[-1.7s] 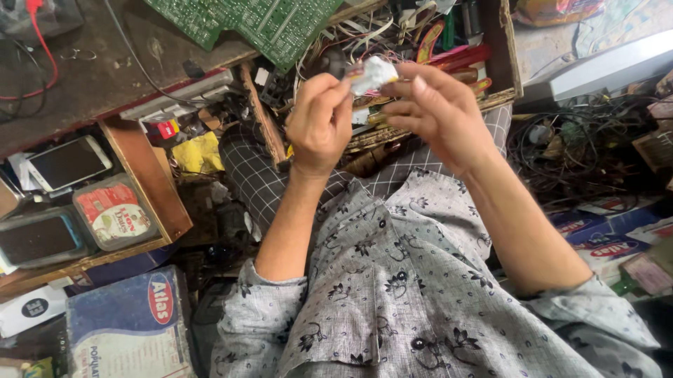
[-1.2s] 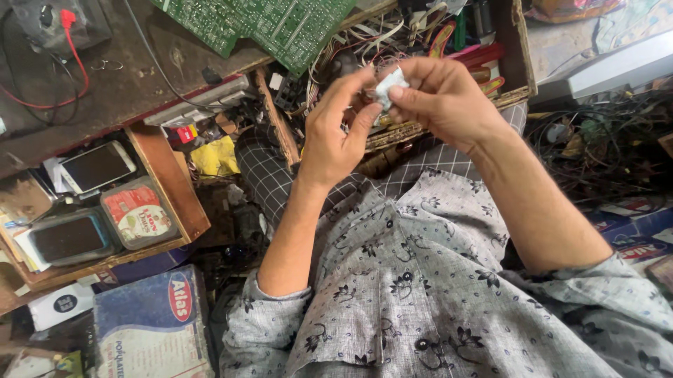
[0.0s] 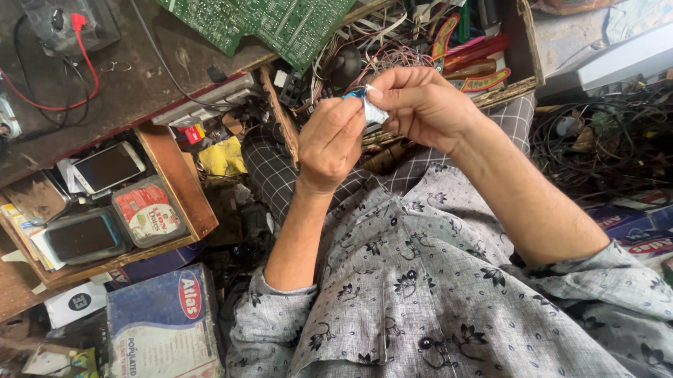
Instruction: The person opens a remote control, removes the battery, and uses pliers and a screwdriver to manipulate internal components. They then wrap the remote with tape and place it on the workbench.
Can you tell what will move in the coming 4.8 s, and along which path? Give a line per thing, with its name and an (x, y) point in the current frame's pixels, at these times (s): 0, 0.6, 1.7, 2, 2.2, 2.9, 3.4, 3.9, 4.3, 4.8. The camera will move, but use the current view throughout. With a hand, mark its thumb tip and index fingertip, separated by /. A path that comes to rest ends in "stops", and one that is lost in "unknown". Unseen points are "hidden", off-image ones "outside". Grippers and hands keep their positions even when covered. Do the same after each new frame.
crumpled silver, yellow and blue foil glue packet: (370, 106) (294, 155) (210, 192) (258, 140) (343, 96) (324, 86) (385, 63) (507, 70) (504, 81) (515, 83)
metal tweezers: hidden hidden hidden hidden hidden hidden (490, 92) (600, 126) (572, 119) (575, 112)
left hand: (362, 110)/(365, 106) (309, 160)/(296, 157) (230, 186)/(226, 188) (282, 143)/(275, 143) (353, 109)/(350, 99) (342, 98)/(342, 90) (401, 85)/(397, 78) (505, 89)/(504, 80) (493, 98)/(493, 89) (493, 94)/(500, 87)
right hand: (376, 92)/(376, 94) (418, 158)/(414, 150) (490, 97)/(492, 86) (404, 166)/(400, 136) (393, 161)/(392, 140) (378, 140)/(382, 134) (482, 104)/(474, 100) (609, 120)/(617, 117) (560, 116)/(580, 109) (546, 106)/(583, 106)

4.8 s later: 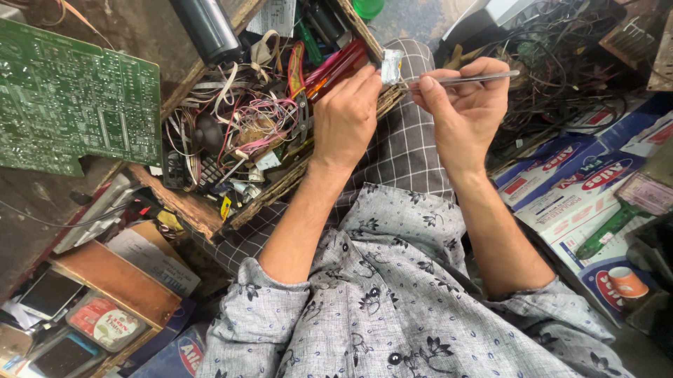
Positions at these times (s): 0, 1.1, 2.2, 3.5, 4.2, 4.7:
crumpled silver, yellow and blue foil glue packet: (391, 67) (390, 68) (395, 71) (400, 31) (459, 18) (478, 41)
black remote control: (205, 23) (205, 23) (205, 23) outside (292, 63) (311, 59)
metal tweezers: (462, 79) (451, 84) (517, 69) hidden hidden hidden
left hand: (375, 85)/(378, 77) (373, 91)/(379, 85) (374, 88)/(383, 72) outside (282, 54)/(281, 25) (326, 71)/(218, 39)
right hand: (431, 81)/(467, 70) (414, 77)/(444, 72) (505, 60)/(541, 48) (404, 63)/(406, 39) (460, 54)/(464, 43) (479, 72)/(483, 62)

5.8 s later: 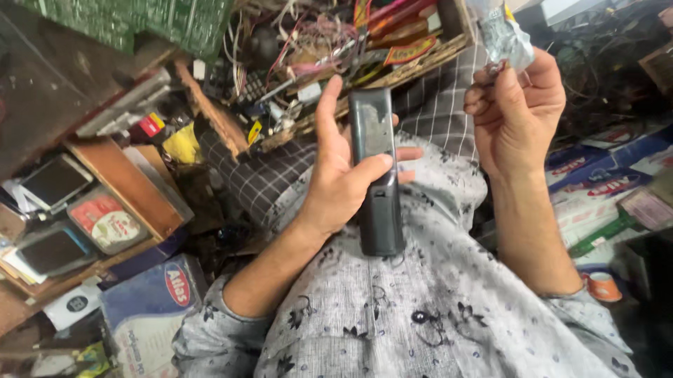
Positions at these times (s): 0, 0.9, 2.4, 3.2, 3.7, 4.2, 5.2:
crumpled silver, yellow and blue foil glue packet: (506, 38) (451, 63) (428, 76) (340, 134) (419, 95) (336, 145) (402, 114)
black remote control: (376, 171) (336, 156) (339, 135) (329, 143) (331, 150) stops
left hand: (381, 160)/(347, 79) (287, 88)/(298, 51) (343, 193)/(318, 8) (328, 209)/(314, 19) (337, 206)/(321, 13) (328, 216)/(324, 29) (332, 211)/(321, 22)
right hand: (508, 70)/(510, 61) (457, 96)/(457, 78) (441, 91)/(439, 74) (392, 148)/(360, 135) (457, 79)/(430, 88) (393, 154)/(349, 140) (462, 90)/(431, 105)

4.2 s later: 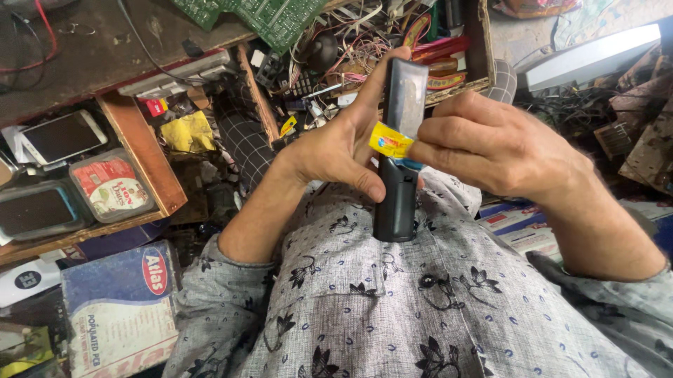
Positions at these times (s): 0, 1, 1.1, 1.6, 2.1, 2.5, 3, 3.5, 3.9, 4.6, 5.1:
crumpled silver, yellow and blue foil glue packet: (394, 145) (450, 130) (412, 142) (412, 145) (426, 142) (521, 64) (515, 113) (517, 92) (542, 101) (460, 67) (407, 59)
black remote control: (400, 150) (404, 144) (404, 144) (398, 145) (406, 140) (429, 129) (444, 143) (463, 141) outside outside outside
left hand: (381, 201)/(396, 53) (383, 199)/(399, 47) (381, 201)/(400, 48) (384, 200)/(402, 46) (386, 203)/(407, 40) (387, 198)/(398, 38) (388, 201)/(397, 42) (407, 195)/(413, 36) outside (460, 68)/(460, 59) (406, 62)/(408, 70)
right hand: (438, 160)/(411, 141) (501, 119)/(478, 126) (460, 142)/(443, 141) (447, 159)/(420, 144) (473, 133)/(455, 135) (526, 82)/(514, 67) (528, 110)/(519, 102) (532, 102)/(514, 90) (553, 115)/(523, 116) (485, 80)/(479, 53) (417, 76)/(431, 48)

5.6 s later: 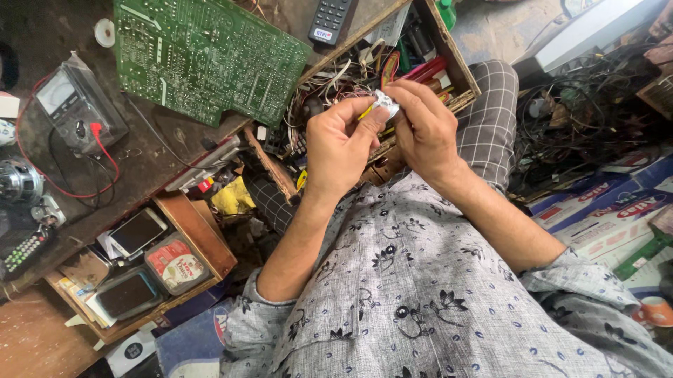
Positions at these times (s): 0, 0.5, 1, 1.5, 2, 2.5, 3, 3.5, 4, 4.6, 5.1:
crumpled silver, yellow and blue foil glue packet: (382, 106) (391, 110) (403, 123) (395, 112) (383, 94) (395, 69) (418, 79) (397, 62) (413, 59) (453, 50) (444, 59)
left hand: (387, 110)/(384, 104) (389, 109)/(390, 110) (397, 116)/(401, 122) (390, 104)/(395, 106) (387, 98)/(389, 89) (398, 68)/(406, 72) (414, 80)/(419, 87) (400, 65)/(404, 64) (411, 54)/(401, 54) (448, 33)/(442, 47) (433, 30)/(435, 71)
right hand: (395, 105)/(389, 89) (393, 110)/(384, 112) (414, 122)/(398, 132) (410, 108)/(391, 118) (393, 97)/(392, 82) (416, 75)/(416, 70) (448, 89)/(428, 112) (419, 66)/(407, 77) (420, 71)/(420, 57) (450, 58)/(427, 60) (464, 59)/(436, 73)

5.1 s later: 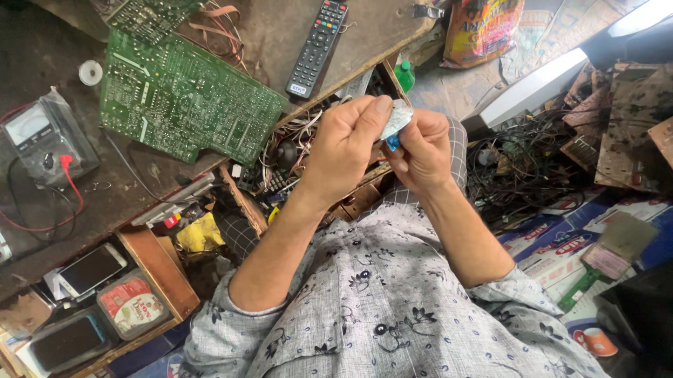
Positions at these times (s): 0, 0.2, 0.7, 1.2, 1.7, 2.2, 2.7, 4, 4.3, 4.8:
crumpled silver, yellow and blue foil glue packet: (395, 121) (402, 121) (399, 93) (385, 88) (369, 118) (356, 123) (365, 120) (360, 108) (371, 101) (361, 117)
left hand: (385, 100)/(388, 130) (393, 108)/(383, 129) (398, 111)/(383, 122) (374, 76)/(370, 88) (360, 110)/(368, 111) (349, 115)/(356, 122) (354, 110)/(368, 117) (368, 97)/(365, 108) (361, 99)/(365, 107) (368, 117)/(361, 120)
right hand: (412, 121)/(391, 130) (418, 120)/(399, 132) (409, 107)/(395, 118) (413, 82)/(388, 83) (389, 117)/(379, 108) (363, 143)/(366, 118) (375, 133)/(378, 122) (376, 125)/(384, 95) (378, 112)/(377, 87) (384, 114)/(384, 115)

